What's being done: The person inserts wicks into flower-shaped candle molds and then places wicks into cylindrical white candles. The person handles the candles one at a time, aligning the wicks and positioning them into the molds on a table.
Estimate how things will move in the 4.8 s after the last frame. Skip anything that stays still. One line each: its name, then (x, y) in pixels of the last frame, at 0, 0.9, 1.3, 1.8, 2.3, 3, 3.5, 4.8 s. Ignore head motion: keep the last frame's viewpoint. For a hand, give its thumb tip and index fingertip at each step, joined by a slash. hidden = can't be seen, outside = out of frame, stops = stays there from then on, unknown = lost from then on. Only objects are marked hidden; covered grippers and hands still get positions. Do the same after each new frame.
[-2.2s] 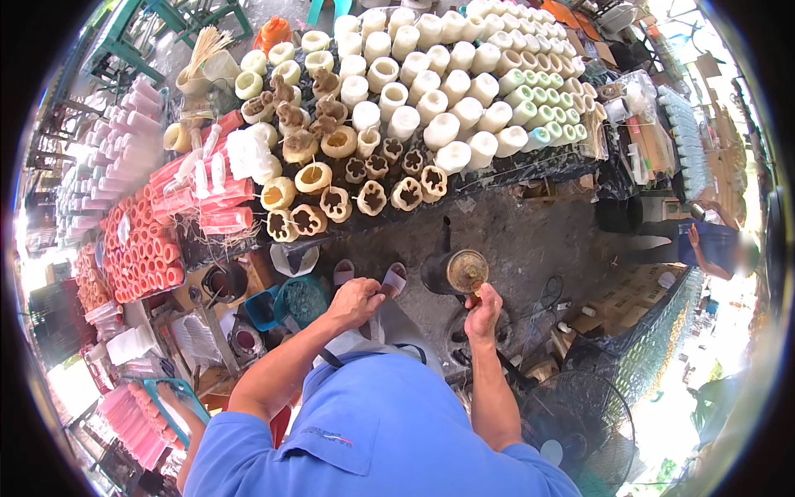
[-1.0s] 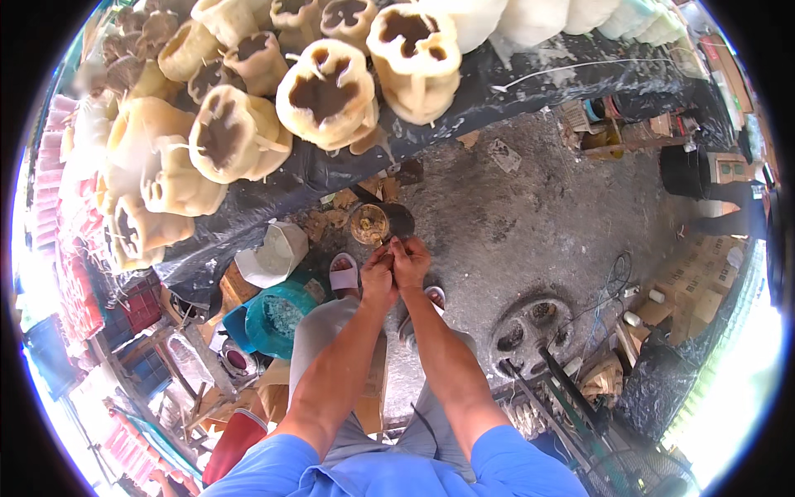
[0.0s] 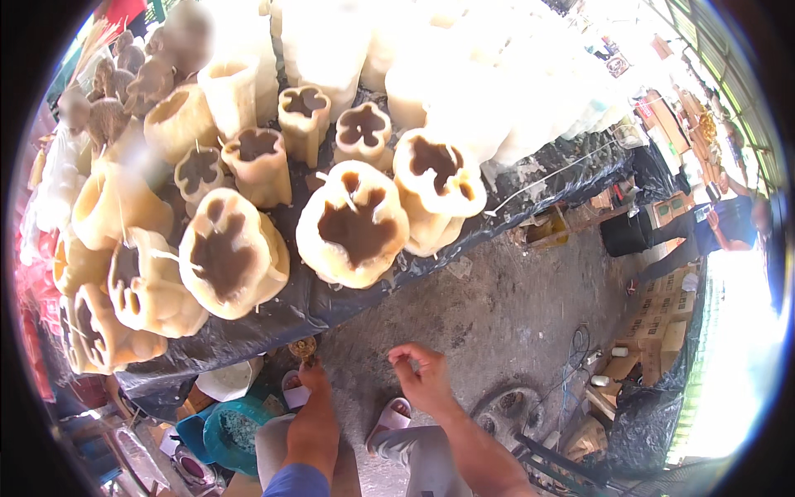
cream paw-shaped candle mold with brown wax: (437, 184) (437, 184) (417, 203) (418, 211) (422, 207) (415, 195) (410, 195) (437, 214)
left hand: (316, 358)/(307, 356) (356, 120)/(376, 111) (368, 170)/(370, 179) (377, 186)/(383, 201) (374, 171)/(385, 189) (355, 179)/(361, 190) (348, 180)/(362, 188) (376, 218)/(381, 220)
right hand: (393, 357)/(389, 352) (474, 262)/(472, 254) (437, 255)/(443, 225) (411, 274)/(434, 218) (415, 268)/(433, 218) (429, 247)/(438, 189) (412, 260)/(434, 197) (471, 250)/(458, 198)

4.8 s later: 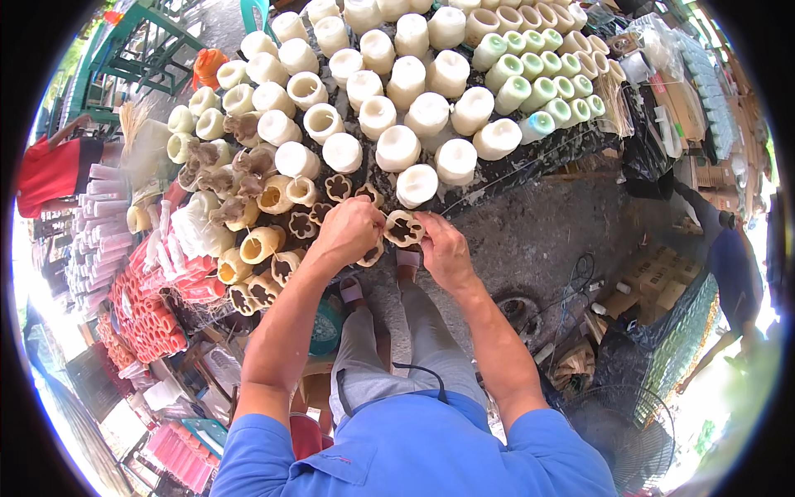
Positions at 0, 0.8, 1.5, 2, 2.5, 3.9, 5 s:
left hand: (377, 230)/(381, 226) (418, 272)/(390, 240) (424, 267)/(395, 238) (433, 276)/(406, 250) (423, 271)/(398, 246) (426, 261)/(396, 237) (402, 303)/(395, 289)
right hand: (427, 235)/(419, 213) (438, 227)/(419, 213) (440, 231)/(428, 219) (430, 224)/(412, 214) (433, 229)/(419, 215) (424, 222)/(416, 214) (422, 273)/(422, 263)

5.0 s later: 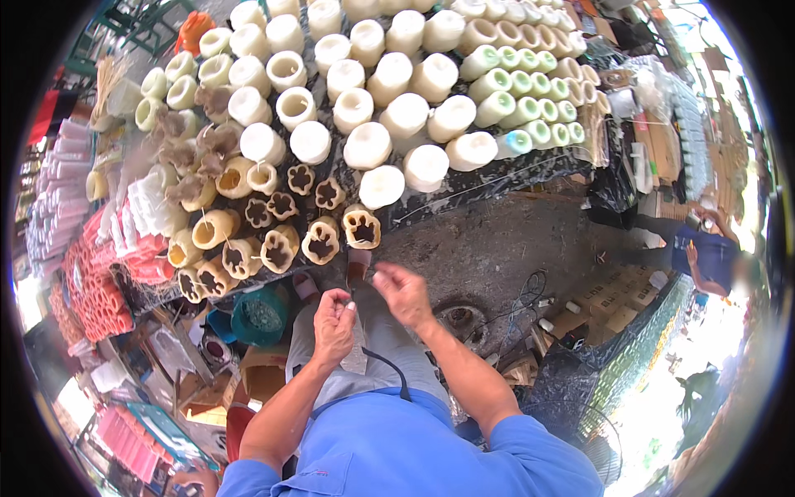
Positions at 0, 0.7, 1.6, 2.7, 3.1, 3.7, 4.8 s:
thin bamboo wick-holder stick: hidden hidden hidden (424, 267) (366, 297) (368, 300) (382, 253)
left hand: (352, 303)/(345, 289) (340, 327)/(334, 291) (402, 302)/(391, 273) (401, 304)/(402, 281) (361, 311)/(365, 307) (365, 310)/(365, 302) (349, 257)/(346, 243)
right hand: (375, 275)/(375, 265) (328, 314)/(338, 310) (589, 134)/(588, 135) (455, 265)/(460, 258) (373, 305)/(369, 296) (372, 308)/(375, 302) (392, 259)/(392, 255)

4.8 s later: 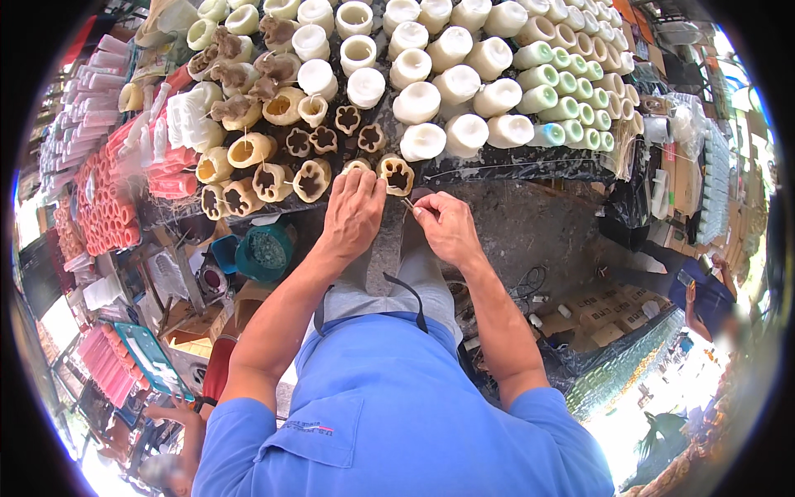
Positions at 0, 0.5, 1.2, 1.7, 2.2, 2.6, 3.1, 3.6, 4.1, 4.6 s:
thin bamboo wick-holder stick: (409, 204) (398, 188) (390, 184) (392, 181) (399, 184) stops
left hand: (377, 200)/(378, 187) (372, 192)/(372, 187) (376, 193)/(380, 186) (385, 187)/(384, 182) (383, 185)/(384, 180) (384, 182)/(383, 177) (383, 185)/(384, 179) (387, 188)/(386, 181) (362, 193)/(363, 184) (379, 198)/(379, 190)
right hand: (418, 211)/(417, 208) (407, 192)/(407, 194) (398, 188)/(396, 188) (394, 182)/(399, 180) (411, 199)/(412, 191) (415, 197)/(410, 187) (418, 196)/(410, 186) (415, 197)/(409, 187) (435, 195)/(434, 184) (614, 168)/(614, 169)

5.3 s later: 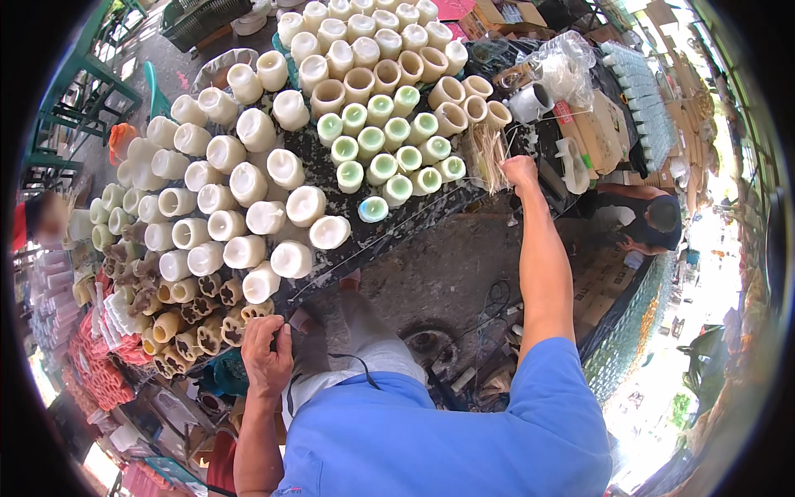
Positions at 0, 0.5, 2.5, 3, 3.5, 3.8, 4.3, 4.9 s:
thin bamboo wick-holder stick: hidden hidden (256, 373) (252, 341) (239, 334) stops
left hand: (283, 329)/(280, 324) (311, 322)/(309, 315) (241, 364)/(240, 362) (230, 323)/(228, 319) (229, 332)/(229, 326) stops
right hand: (498, 164)/(506, 165) (493, 160)/(504, 164) (260, 364)/(262, 367) (263, 344)/(266, 341) (248, 334)/(253, 330) (245, 329)/(250, 326) (256, 346)/(257, 340) (266, 339)/(257, 331)

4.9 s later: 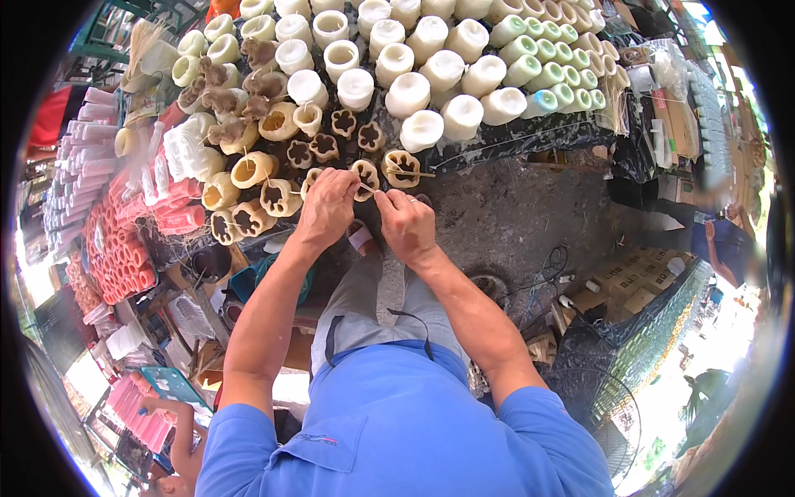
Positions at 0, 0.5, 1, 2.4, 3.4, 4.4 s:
left hand: (355, 186)/(355, 182) (347, 186)/(347, 181) (353, 213)/(351, 209) (600, 134)/(604, 119) (616, 130)/(611, 134) (608, 127)/(609, 128)
right hand: (387, 208)/(380, 195) (387, 207)/(387, 194) (596, 138)/(596, 137) (609, 114)/(611, 110) (626, 128)/(624, 130) (624, 136)/(617, 136)

